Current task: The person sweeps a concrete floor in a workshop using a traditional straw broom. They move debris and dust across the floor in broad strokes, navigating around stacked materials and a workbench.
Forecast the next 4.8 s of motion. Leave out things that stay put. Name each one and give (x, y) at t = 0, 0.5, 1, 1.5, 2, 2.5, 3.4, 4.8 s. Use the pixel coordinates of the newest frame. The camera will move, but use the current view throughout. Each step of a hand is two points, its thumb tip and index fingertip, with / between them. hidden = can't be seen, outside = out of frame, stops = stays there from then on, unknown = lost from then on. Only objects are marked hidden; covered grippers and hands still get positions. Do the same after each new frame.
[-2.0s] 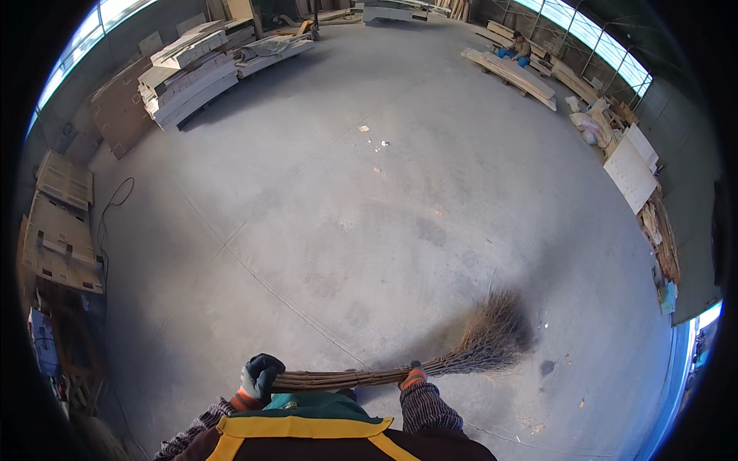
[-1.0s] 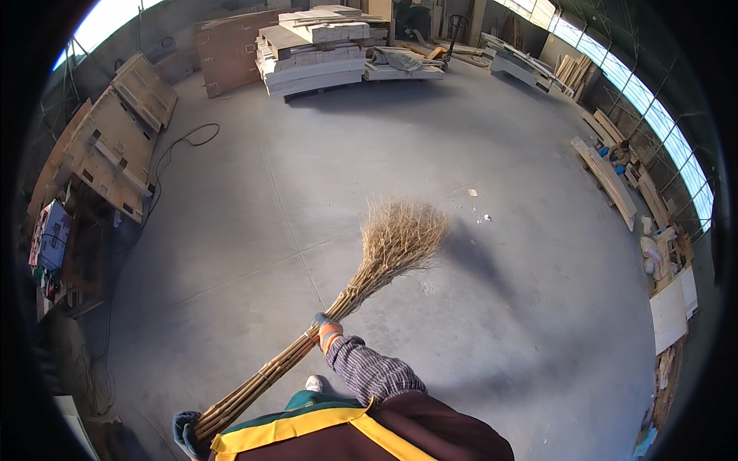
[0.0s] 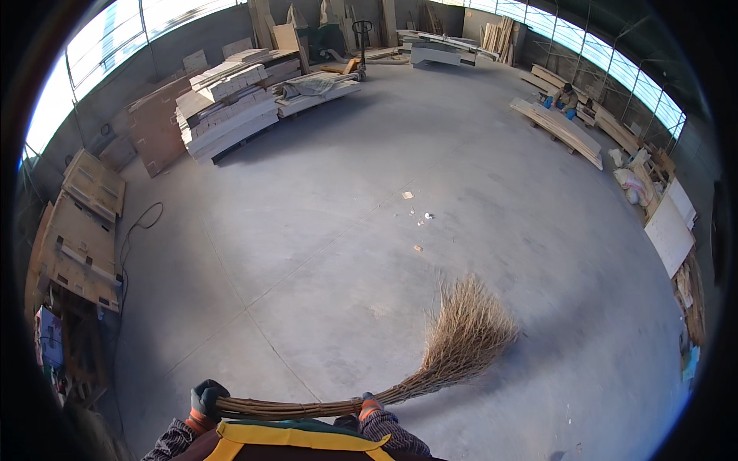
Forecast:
straw broom: (404, 391) (433, 406) (375, 348) (263, 276) (300, 273) (395, 320) (391, 288) (320, 226)
left hand: (216, 390)/(224, 398) (267, 378)/(274, 377) (186, 351)/(194, 351) (142, 390)/(150, 392) (154, 356)/(159, 361) (220, 286)/(218, 285) (231, 255)/(234, 258) (192, 202)/(192, 199)
right hand: (363, 393)/(362, 400) (415, 393)/(405, 395) (378, 347)/(370, 350) (253, 301)/(258, 312) (275, 305)/(279, 312) (350, 343)/(352, 347) (385, 307)/(380, 310) (298, 255)/(299, 265)

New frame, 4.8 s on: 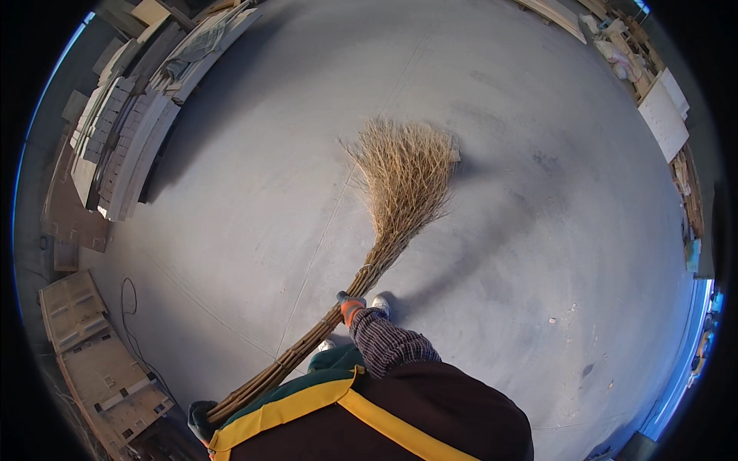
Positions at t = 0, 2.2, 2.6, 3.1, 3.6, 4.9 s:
straw broom: (371, 270) (230, 176) (254, 176) (293, 191) (288, 177) (253, 132)
left hand: (218, 412)/(211, 406) (123, 327)/(129, 326) (110, 228)/(114, 233) (151, 162)/(153, 169) (164, 163)/(169, 168) (130, 171)/(133, 173)
right hand: (343, 295)/(348, 303) (226, 222)/(228, 224) (245, 214)/(249, 220) (289, 219)/(293, 229) (323, 207)/(319, 212) (241, 162)/(246, 173)

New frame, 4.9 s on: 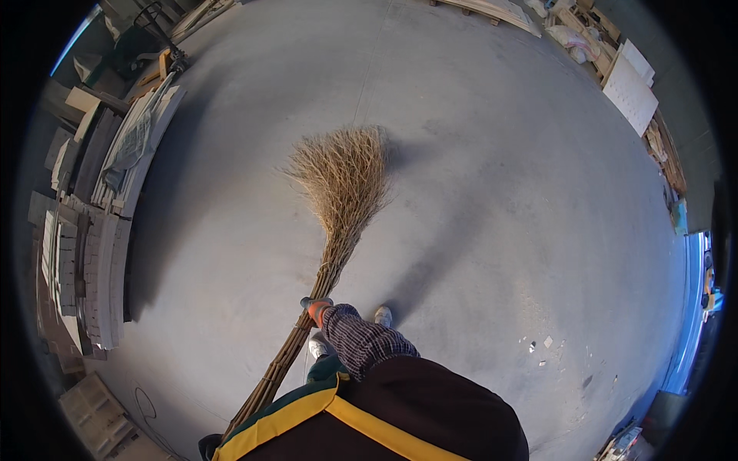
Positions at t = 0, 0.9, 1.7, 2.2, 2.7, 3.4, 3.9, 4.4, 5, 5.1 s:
straw broom: (330, 271) (375, 265) (306, 221) (257, 197) (325, 220) (381, 244) (258, 143) (197, 134) (301, 125) (322, 130)
left hand: (201, 422)/(203, 419) (144, 233)/(149, 232) (156, 353)/(158, 347) (146, 370)/(154, 370) (123, 254)/(129, 261) (197, 205)/(204, 209) (121, 215)/(128, 215) (107, 270)/(116, 269) (142, 161)/(142, 165) (160, 151)/(158, 149)
right hand: (305, 297)/(312, 305) (338, 273)/(335, 284) (289, 236)/(288, 246) (243, 235)/(251, 234) (300, 243)/(304, 248) (390, 259)/(384, 264) (284, 169)/(277, 176) (197, 168)/(205, 173) (281, 166)/(287, 176) (301, 166)/(306, 177)

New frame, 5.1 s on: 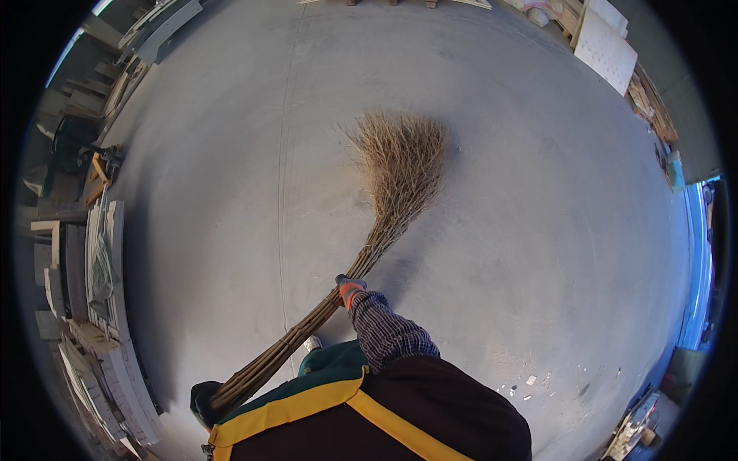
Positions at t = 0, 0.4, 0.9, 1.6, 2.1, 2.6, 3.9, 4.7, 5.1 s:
straw broom: (366, 259) (429, 280) (440, 278) (256, 199) (265, 198) (326, 208) (226, 158) (245, 155) (340, 140)
left hand: (222, 395)/(216, 391) (240, 329)/(252, 333) (257, 323)/(265, 319) (178, 383)/(186, 377) (194, 393)/(205, 386) (157, 267)/(169, 273) (130, 280)/(136, 278) (139, 275)/(147, 276) (173, 171)/(182, 178)
right hand: (338, 277)/(344, 283) (394, 282)/(394, 290) (432, 269)/(429, 275) (259, 221)/(271, 230) (257, 234)/(265, 240) (313, 230)/(318, 238) (244, 177)/(247, 187) (242, 187)/(250, 193) (322, 173)/(326, 181)

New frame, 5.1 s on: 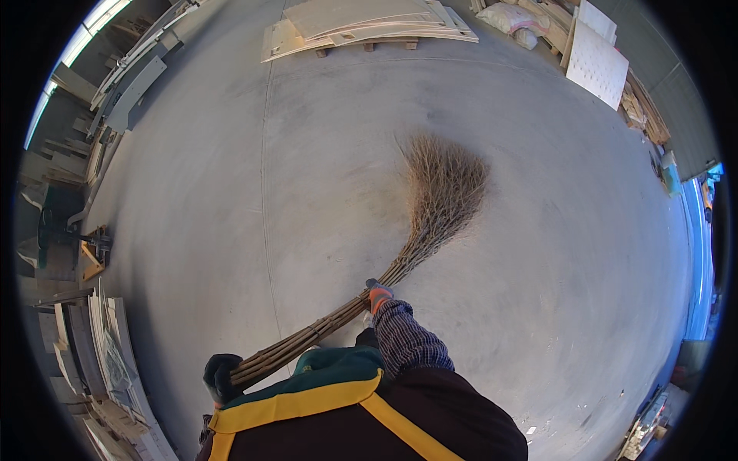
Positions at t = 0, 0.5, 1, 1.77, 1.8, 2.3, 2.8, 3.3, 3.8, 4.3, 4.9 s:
straw broom: (399, 269) (440, 297) (351, 235) (286, 185) (295, 184) (428, 183) (484, 205) (421, 138) (352, 91) (457, 109) (530, 162)
left hand: (224, 367)/(234, 366) (274, 333)/(281, 330) (192, 348)/(198, 343) (207, 364)/(213, 361) (208, 357)/(214, 355) (253, 229)/(250, 227) (338, 162)/(340, 170) (235, 171)/(243, 175) (268, 204)/(266, 208) (373, 87)/(367, 97) (452, 76)/(452, 77)
right hand: (367, 284)/(371, 289) (426, 290)/(423, 295) (358, 244)/(354, 252) (273, 220)/(278, 229) (282, 218)/(285, 228) (392, 209)/(386, 214) (451, 223)/(446, 232) (398, 171)/(391, 178) (329, 125)/(331, 135) (424, 139)/(424, 149) (492, 182)/(484, 194)

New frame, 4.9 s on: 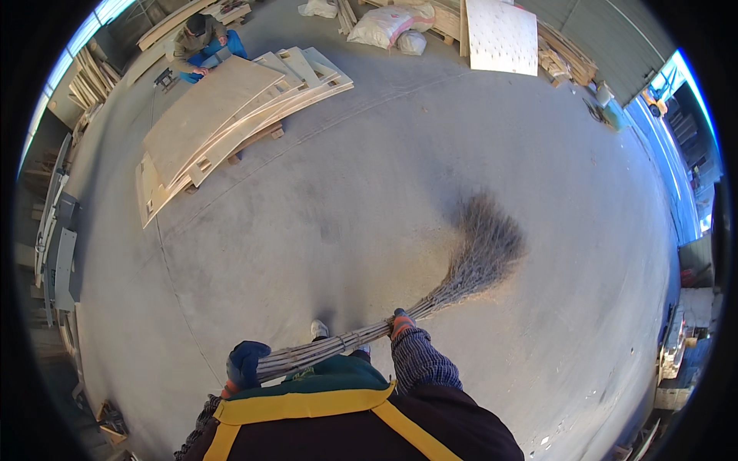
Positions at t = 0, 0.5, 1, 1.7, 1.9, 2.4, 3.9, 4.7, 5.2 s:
straw broom: (420, 309) (377, 257) (291, 188) (416, 182) (442, 187) (416, 137) (475, 105) (427, 59) (489, 83)
left hand: (258, 358)/(260, 353) (188, 321)/(193, 317) (199, 360)/(206, 355) (274, 217)/(274, 218) (309, 180)/(310, 185) (259, 140)/(263, 146) (366, 67)/(365, 74) (367, 44)/(362, 49) (414, 41)/(409, 43)
right hand: (394, 307)/(391, 317) (374, 267)/(367, 273) (280, 222)/(287, 230) (384, 214)/(390, 226) (410, 212)/(411, 225) (397, 167)/(392, 179) (458, 126)/(454, 133) (406, 73)/(409, 84) (467, 93)/(466, 103)

